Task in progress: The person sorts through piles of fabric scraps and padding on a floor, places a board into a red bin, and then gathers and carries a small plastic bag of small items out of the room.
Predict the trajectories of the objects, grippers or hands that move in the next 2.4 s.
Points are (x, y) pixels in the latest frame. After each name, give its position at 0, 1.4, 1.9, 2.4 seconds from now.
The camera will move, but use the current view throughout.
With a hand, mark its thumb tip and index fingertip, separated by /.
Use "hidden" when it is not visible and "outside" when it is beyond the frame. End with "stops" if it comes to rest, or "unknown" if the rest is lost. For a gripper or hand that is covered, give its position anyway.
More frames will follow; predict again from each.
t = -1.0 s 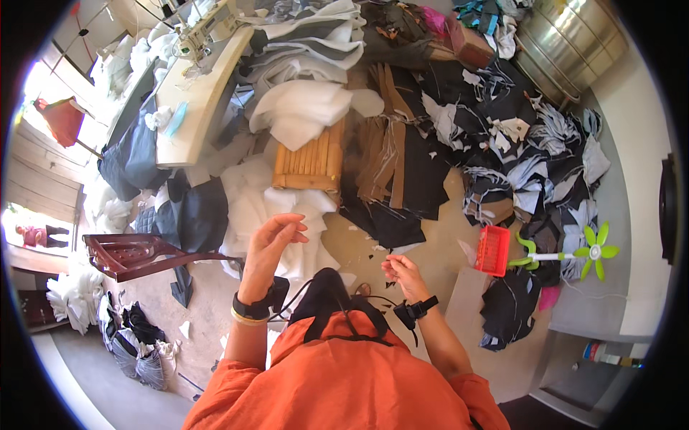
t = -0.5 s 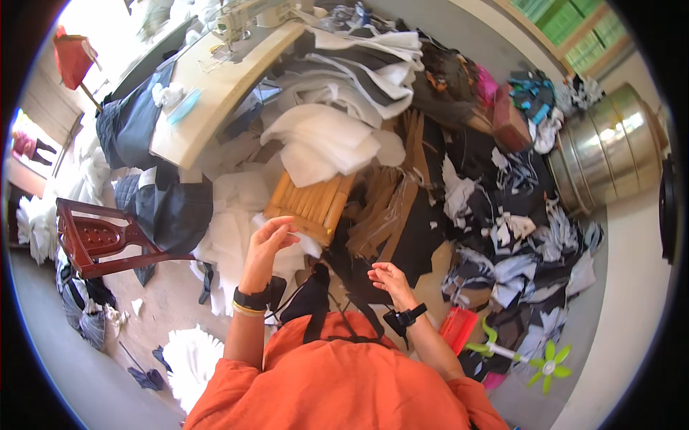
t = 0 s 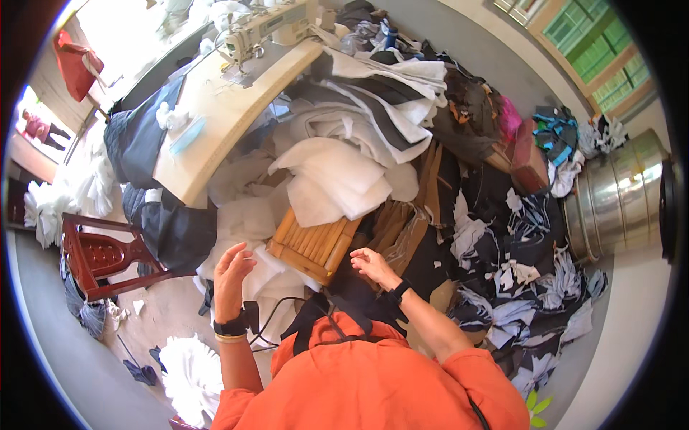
stack of white padding sheets: (332, 178) (310, 204) (303, 232) (302, 233)
left hand: (241, 253)/(246, 244) (323, 228)/(315, 228) (313, 273)/(288, 277) (314, 250)/(303, 257)
right hand: (356, 261)/(352, 253) (348, 232)/(345, 224) (341, 222)/(341, 205) (339, 218)/(340, 211)

